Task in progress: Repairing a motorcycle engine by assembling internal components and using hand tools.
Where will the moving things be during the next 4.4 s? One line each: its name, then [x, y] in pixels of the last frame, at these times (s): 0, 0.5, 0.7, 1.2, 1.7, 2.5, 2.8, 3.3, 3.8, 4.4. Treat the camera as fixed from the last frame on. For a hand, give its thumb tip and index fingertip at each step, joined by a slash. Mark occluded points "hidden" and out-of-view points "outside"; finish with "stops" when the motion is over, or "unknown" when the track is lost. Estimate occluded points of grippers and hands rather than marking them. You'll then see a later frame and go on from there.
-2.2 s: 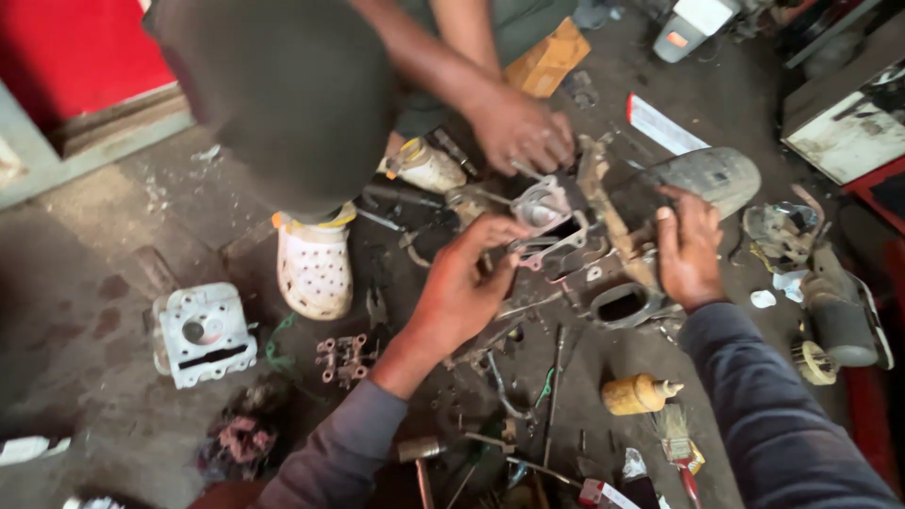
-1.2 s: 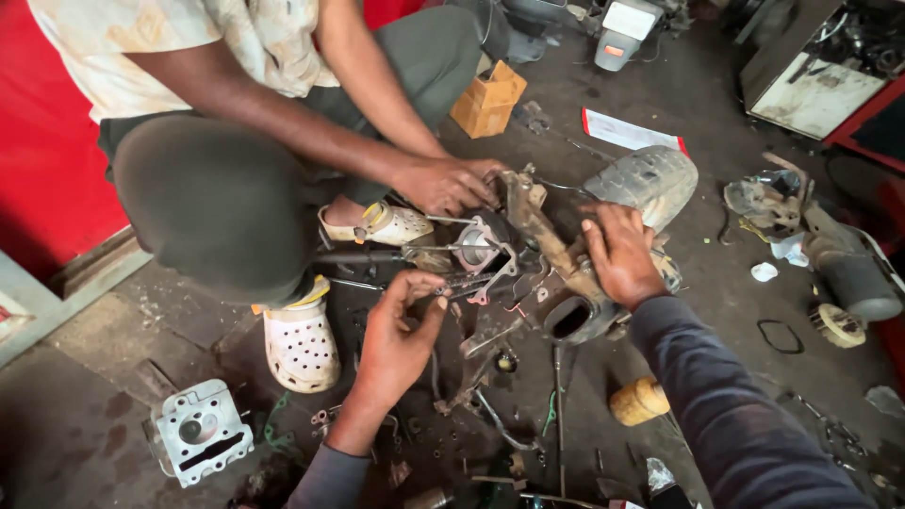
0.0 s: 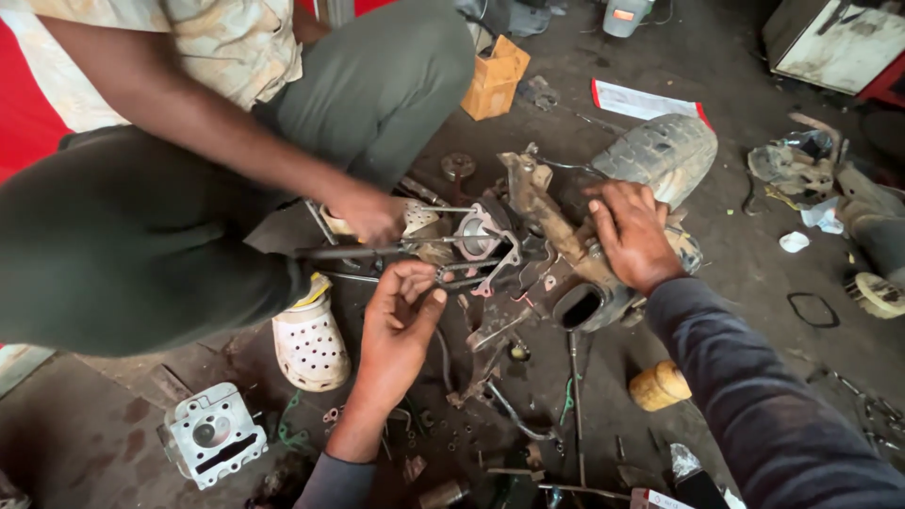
engine timing chain: [464, 271] [462, 270] [462, 274] [454, 278] [447, 283] [464, 276] [462, 279] [471, 269] stops
left hand: [442, 296]/[434, 274] [443, 293]/[434, 271] [447, 298]/[439, 274] [461, 317]/[452, 295] [464, 317]/[456, 295] [470, 317]/[460, 294] [469, 317]/[462, 293] [470, 315]/[464, 289] [469, 312]/[462, 289] [462, 309]/[456, 283]
right hand: [594, 209]/[588, 196] [610, 207]/[593, 205] [611, 204]/[594, 202] [598, 210]/[582, 213] [603, 211]/[583, 216] [607, 209]/[590, 212] stops

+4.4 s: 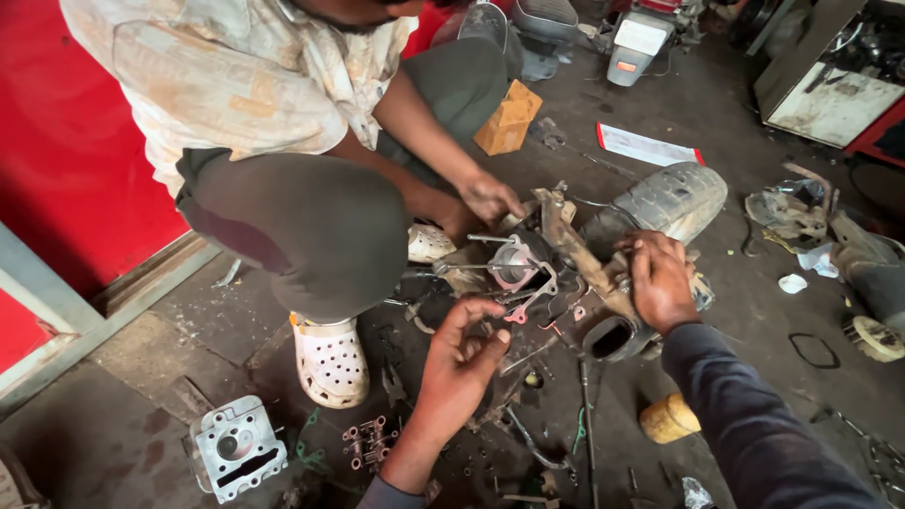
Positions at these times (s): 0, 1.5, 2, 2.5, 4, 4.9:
engine timing chain: [512, 300] [494, 303] [496, 301] [501, 302] [537, 254] [522, 254]
left hand: [506, 338]/[500, 313] [490, 312]/[481, 296] [489, 312]/[464, 278] [489, 314]/[458, 275] [482, 267]/[464, 237] [448, 264]/[451, 254]
right hand: [639, 246]/[620, 249] [527, 245]/[545, 232] [524, 249]/[554, 221] [524, 252]/[559, 222] [530, 243]/[538, 214] [524, 239]/[547, 206]

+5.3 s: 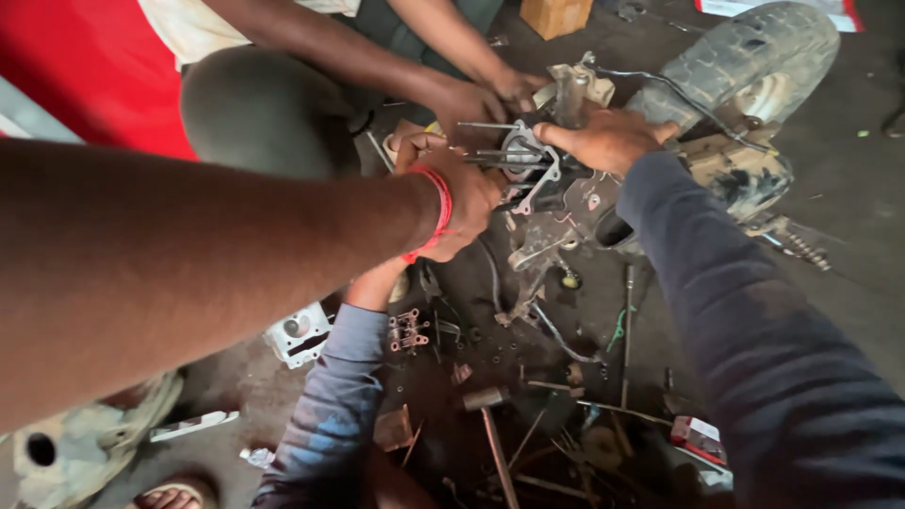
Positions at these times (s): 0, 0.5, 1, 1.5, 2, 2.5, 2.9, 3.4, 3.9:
engine timing chain: [488, 158] [483, 190] stops
left hand: [420, 162]/[445, 167] [466, 214]/[474, 209] [484, 196]/[497, 201] [491, 193]/[492, 189] [487, 197]/[468, 215] [493, 200]/[481, 224] [491, 201]/[490, 212] [491, 204]/[471, 236] [494, 209]/[476, 231]
right hand: [533, 134]/[567, 99] [530, 137]/[575, 102] [520, 145]/[572, 95] [524, 148]/[571, 102] [524, 147]/[574, 95] [526, 153]/[578, 100] [527, 154]/[588, 97] stops

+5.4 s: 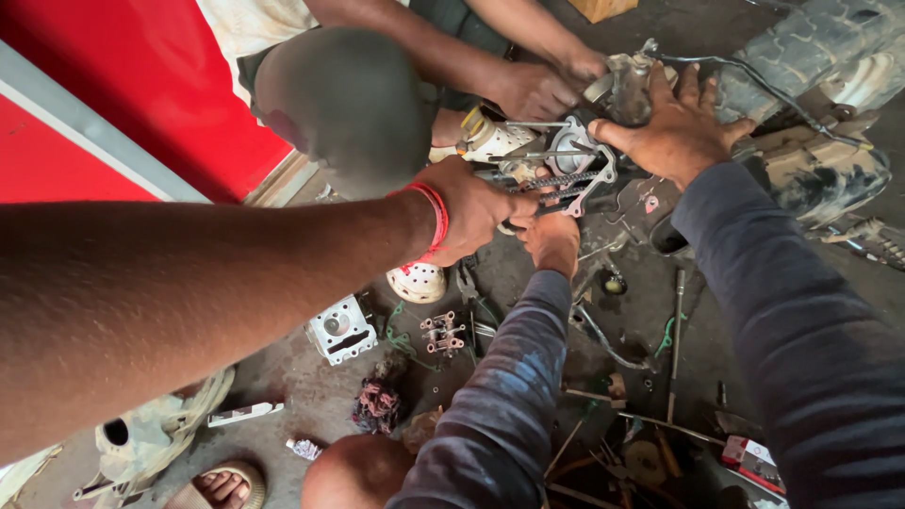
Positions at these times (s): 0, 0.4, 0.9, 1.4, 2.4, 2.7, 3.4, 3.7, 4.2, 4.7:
metal hammer: [533, 457] [533, 457] [533, 457] [533, 457] [533, 457] [533, 457] [533, 457] [533, 457] [528, 439] [468, 281]
left hand: [558, 197]/[517, 209] [553, 197]/[513, 217] [554, 194]/[522, 211] [554, 195]/[519, 210] [563, 206]/[530, 222] [558, 203]/[528, 212] [515, 215]/[513, 226] [443, 195]/[469, 205] [441, 206]/[470, 218] [465, 269]/[471, 265]
right hand: [592, 132]/[657, 62] [593, 133]/[656, 68] [595, 131]/[653, 64] [593, 133]/[651, 66] [595, 136]/[658, 68] [592, 135]/[654, 69] [619, 100]/[652, 69] [606, 118]/[627, 89] [596, 121]/[664, 48] [599, 117]/[669, 47]

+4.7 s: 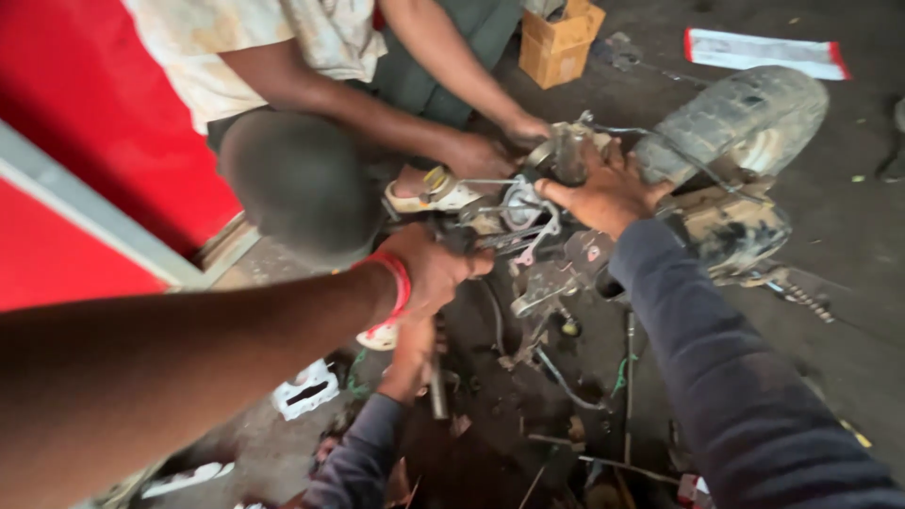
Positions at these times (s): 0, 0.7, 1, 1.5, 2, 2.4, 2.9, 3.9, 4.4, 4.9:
metal hammer: [430, 332] [422, 321] [418, 323] [410, 318] [427, 315] stops
left hand: [426, 320]/[431, 317] [401, 261]/[452, 281] [404, 264]/[458, 284] [382, 266]/[424, 302] [424, 307]/[429, 304] [432, 324]/[428, 317] [429, 326]/[430, 319] [419, 292]/[431, 303] stops
right hand: [535, 191]/[587, 137] [532, 198]/[586, 142] [531, 199]/[583, 143] [532, 199]/[582, 144] [533, 195]/[587, 141] [533, 197]/[587, 141] [531, 194]/[585, 139] [526, 196]/[573, 142] stops

